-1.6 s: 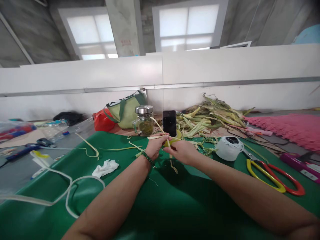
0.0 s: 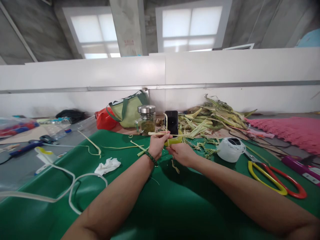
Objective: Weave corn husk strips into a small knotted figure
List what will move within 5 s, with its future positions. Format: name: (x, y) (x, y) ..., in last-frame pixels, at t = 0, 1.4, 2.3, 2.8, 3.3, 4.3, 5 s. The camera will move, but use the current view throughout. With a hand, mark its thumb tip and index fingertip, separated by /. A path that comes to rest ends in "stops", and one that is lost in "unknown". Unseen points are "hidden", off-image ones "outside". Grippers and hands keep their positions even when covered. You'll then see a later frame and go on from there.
bunch of pale corn husk strips: (168, 135) (174, 135) (173, 137) (174, 133) (175, 132) (174, 139) (172, 136)
left hand: (172, 133)/(169, 133) (178, 138)/(177, 133) (180, 139)/(178, 139) (175, 135)/(177, 128) (175, 137)/(179, 127) (179, 140)/(183, 134) (176, 137)/(181, 128)
right hand: (168, 148)/(171, 154) (178, 135)/(180, 140) (180, 135)/(179, 138) (182, 139)/(183, 141) (181, 140)/(185, 145) (172, 151)/(172, 151) (171, 158)/(170, 155)

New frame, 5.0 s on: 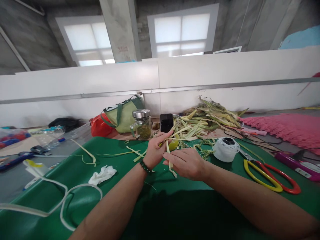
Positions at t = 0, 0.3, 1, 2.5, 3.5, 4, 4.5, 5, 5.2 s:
bunch of pale corn husk strips: (166, 140) (164, 141) (167, 137) (171, 138) (168, 138) (166, 138) (166, 138) (166, 135) (168, 134)
left hand: (171, 140)/(175, 132) (170, 139)/(173, 132) (170, 135)/(170, 136) (175, 140)/(176, 140) (171, 138)/(168, 139) (170, 137)/(168, 138) (168, 136)/(167, 137) (166, 133)/(168, 131) (170, 138)/(171, 131)
right hand: (166, 163)/(165, 160) (166, 157)/(165, 152) (176, 138)/(181, 142) (175, 136)/(174, 134) (174, 143)/(180, 147) (176, 141)/(182, 146) (178, 138)/(182, 143) (172, 138)/(177, 145) (171, 136)/(167, 136)

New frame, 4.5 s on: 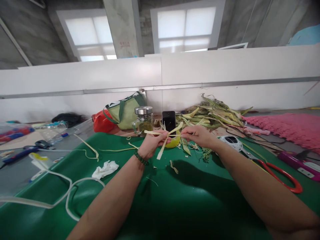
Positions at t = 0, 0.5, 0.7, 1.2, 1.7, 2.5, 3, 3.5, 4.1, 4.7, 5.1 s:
bunch of pale corn husk strips: (168, 135) (168, 132) (171, 130) (172, 135) (170, 135) (170, 149) (170, 143) (173, 140) (175, 145) (176, 138) (174, 139)
left hand: (171, 133)/(169, 134) (169, 130)/(170, 128) (173, 135)/(174, 128) (175, 137)/(172, 133) (173, 133)/(170, 135) (174, 151)/(183, 146) (178, 146)/(178, 148) (178, 140)/(174, 141) (183, 150)/(176, 144) (179, 139)/(181, 138) (175, 139)/(178, 139)
right hand: (181, 135)/(184, 140) (175, 135)/(179, 142) (173, 133)/(170, 132) (175, 131)/(175, 137) (174, 132)/(174, 139) (172, 152)/(172, 157) (168, 147)/(167, 139) (177, 140)/(179, 141) (180, 152)/(176, 146) (173, 141)/(176, 144) (175, 136)/(178, 144)

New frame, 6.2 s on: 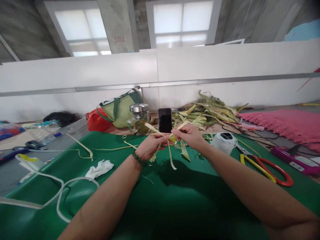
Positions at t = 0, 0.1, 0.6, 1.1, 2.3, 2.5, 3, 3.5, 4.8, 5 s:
bunch of pale corn husk strips: (169, 136) (168, 135) (170, 137) (167, 137) (165, 146) (165, 141) (169, 137) stops
right hand: (171, 131)/(175, 139) (171, 130)/(176, 139) (176, 124)/(181, 136) (179, 120)/(181, 132) (168, 147)/(168, 152) (171, 138)/(166, 138) (173, 135)/(175, 137) (171, 139)/(172, 140) (171, 139)/(171, 141) (172, 137)/(172, 139)

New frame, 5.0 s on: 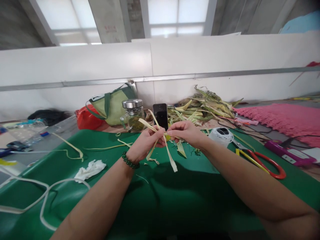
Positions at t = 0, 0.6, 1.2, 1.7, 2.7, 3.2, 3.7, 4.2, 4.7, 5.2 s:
bunch of pale corn husk strips: (164, 135) (163, 135) (163, 134) (163, 133) (164, 138) (164, 137) (170, 128) (167, 132) stops
left hand: (167, 130)/(164, 134) (167, 133)/(163, 140) (165, 129)/(163, 135) (165, 129)/(162, 135) (159, 121)/(156, 138) (156, 120)/(154, 136) (160, 136)/(166, 124) (169, 131)/(168, 129) (168, 129)/(167, 133) (168, 130)/(166, 133)
right hand: (167, 134)/(167, 136) (167, 139)/(168, 139) (168, 138)/(165, 142) (167, 136)/(165, 140) (165, 138)/(168, 140) (166, 136)/(167, 137) (169, 124)/(167, 125) (166, 129)/(167, 131) (170, 127)/(172, 131) (172, 125)/(172, 128)

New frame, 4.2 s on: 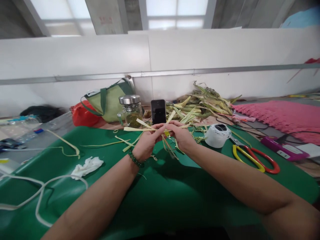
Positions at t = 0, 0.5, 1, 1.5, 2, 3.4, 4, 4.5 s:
left hand: (166, 127)/(165, 126) (165, 125)/(164, 130) (166, 126)/(164, 130) (168, 128)/(167, 131) (163, 126)/(166, 128) (165, 130)/(164, 131) (170, 133)/(169, 138) (169, 132)/(168, 138)
right hand: (164, 125)/(165, 128) (168, 124)/(170, 127) (170, 121)/(170, 125) (171, 121)/(171, 125) (170, 120)/(171, 124) (169, 122)/(170, 119) (164, 126)/(170, 134) (166, 123)/(170, 130)

